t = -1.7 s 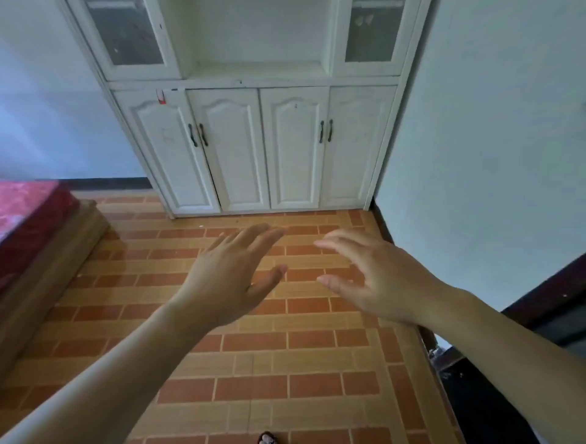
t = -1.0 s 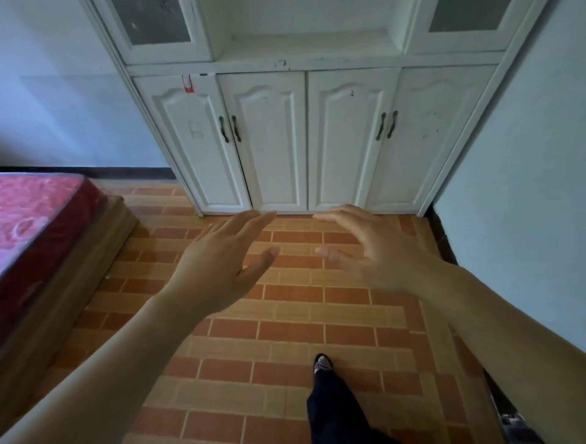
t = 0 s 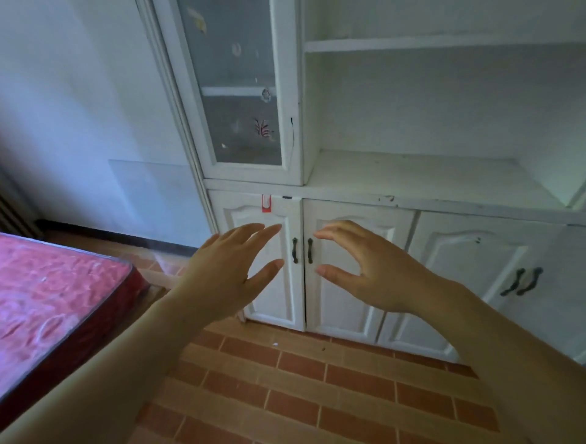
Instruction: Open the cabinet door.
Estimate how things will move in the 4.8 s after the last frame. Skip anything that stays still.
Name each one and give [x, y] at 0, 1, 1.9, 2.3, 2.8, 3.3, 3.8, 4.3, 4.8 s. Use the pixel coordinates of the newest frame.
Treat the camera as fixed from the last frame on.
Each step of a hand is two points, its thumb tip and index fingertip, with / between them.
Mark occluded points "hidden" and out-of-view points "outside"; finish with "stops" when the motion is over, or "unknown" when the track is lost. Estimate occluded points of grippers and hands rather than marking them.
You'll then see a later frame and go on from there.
white glass-paned cabinet door: [236, 87] [236, 87] [236, 87] [236, 87] [236, 87] [236, 87] outside outside outside
left hand: [284, 261]/[280, 222] [278, 97]/[276, 82] [282, 21]/outside outside outside outside outside outside outside
right hand: [315, 265]/[310, 230] [288, 98]/[287, 85] [297, 23]/[295, 6] outside outside outside outside outside outside

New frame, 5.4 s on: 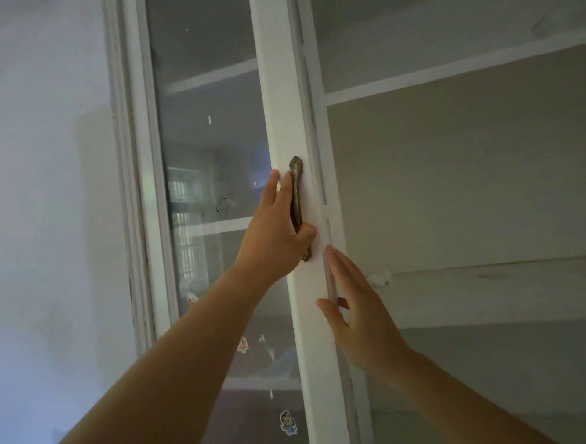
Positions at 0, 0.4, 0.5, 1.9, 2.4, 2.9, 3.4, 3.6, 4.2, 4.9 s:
white glass-paned cabinet door: [223, 218] [198, 214] [200, 214] [134, 211] [42, 227] outside outside outside outside outside
left hand: [311, 220]/[288, 164] [296, 221]/[271, 162] [297, 220]/[271, 160] [215, 232]/[184, 144] [46, 249]/[5, 139] outside outside outside outside outside
right hand: [315, 296]/[326, 246] [305, 317]/[310, 260] [306, 316]/[310, 259] [198, 380]/[219, 293] outside/[6, 350] outside outside outside outside outside

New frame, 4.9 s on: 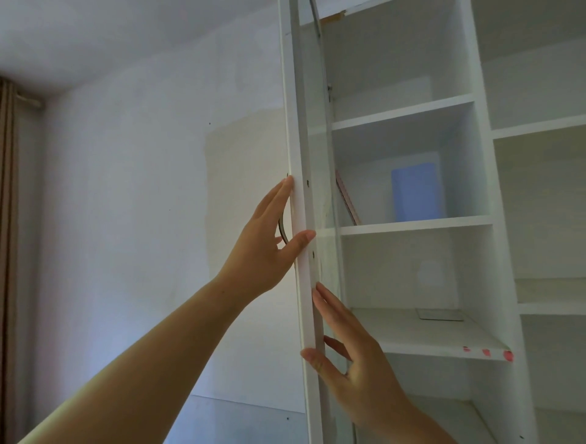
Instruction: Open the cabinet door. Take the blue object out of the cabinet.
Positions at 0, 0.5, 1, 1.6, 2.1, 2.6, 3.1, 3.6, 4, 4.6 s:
white glass-paned cabinet door: [313, 224] [310, 229] [317, 161] stops
left hand: [315, 231]/[291, 176] [317, 234]/[296, 182] [399, 245]/[388, 192] [521, 255]/[498, 224] [462, 226]/[455, 208] [427, 185]/[424, 170] [406, 170]/[400, 157] [402, 179]/[390, 167] stops
right hand: [300, 350]/[317, 286] [321, 349]/[325, 292] [419, 316]/[400, 277] [556, 275]/[531, 255] [493, 225]/[483, 211] [445, 183]/[443, 174] [420, 166]/[421, 154] [410, 174]/[411, 160] stops

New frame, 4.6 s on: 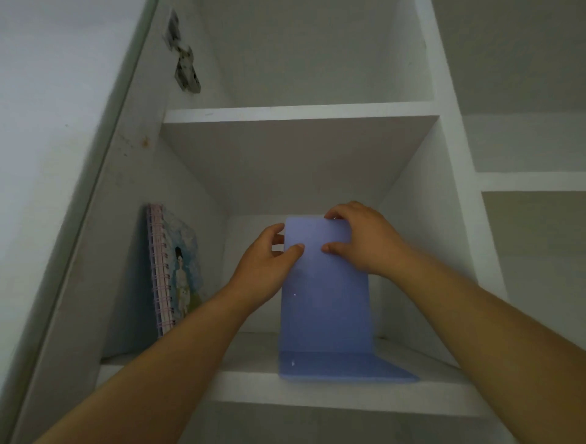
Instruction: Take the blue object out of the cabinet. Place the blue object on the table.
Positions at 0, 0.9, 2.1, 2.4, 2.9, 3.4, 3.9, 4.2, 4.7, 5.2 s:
blue L-shaped bookend: [327, 302] [393, 356] hidden hidden hidden hidden hidden hidden hidden hidden
left hand: [301, 240]/[289, 218] [355, 197]/[331, 154] unknown
right hand: [319, 245]/[324, 216] [388, 220]/[397, 157] unknown

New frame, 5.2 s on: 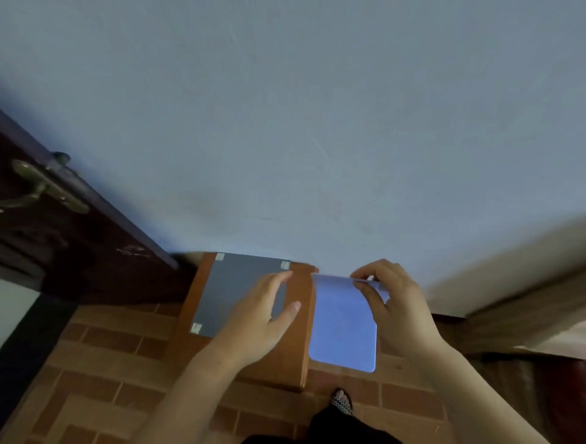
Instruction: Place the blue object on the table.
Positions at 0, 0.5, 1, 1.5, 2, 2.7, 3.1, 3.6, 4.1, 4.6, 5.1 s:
blue L-shaped bookend: [344, 318] [328, 293] [299, 296] [294, 295] [296, 292] [299, 289] [301, 288] [302, 289] [304, 295] [305, 299] [303, 291]
left hand: [300, 299]/[295, 265] [280, 250]/[281, 227] [256, 251]/[264, 231] [266, 264]/[271, 247] [268, 268]/[271, 251] [269, 271]/[271, 251] [273, 289]/[275, 270] [282, 294]/[286, 277] [293, 304]/[299, 287] [285, 308]/[294, 288] [286, 303]/[293, 283]
right hand: [360, 282]/[352, 282] [326, 247]/[318, 245] [292, 254]/[285, 253] [291, 263]/[286, 261] [291, 262]/[288, 262] [295, 260]/[297, 254] [297, 275]/[303, 260] [299, 285]/[305, 267] [300, 302]/[306, 285] [296, 318]/[302, 298] [298, 311]/[303, 292]

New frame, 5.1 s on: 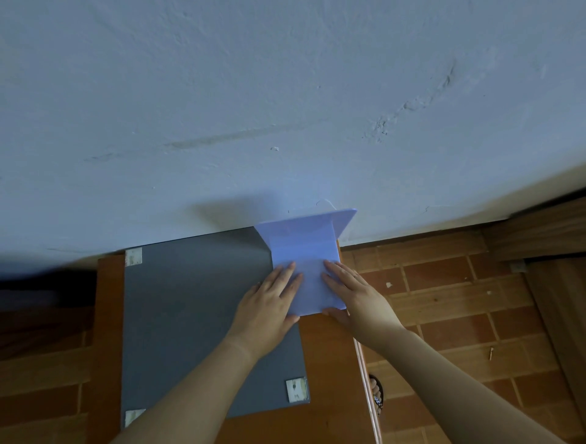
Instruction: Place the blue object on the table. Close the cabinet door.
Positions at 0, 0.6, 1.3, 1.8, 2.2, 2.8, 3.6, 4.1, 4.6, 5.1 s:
left hand: [301, 309]/[301, 267] [296, 300]/[299, 261] [295, 294]/[292, 252] [322, 310]/[297, 199] unknown
right hand: [326, 313]/[323, 276] [321, 301]/[318, 266] [315, 290]/[317, 246] [367, 311]/[371, 200] unknown

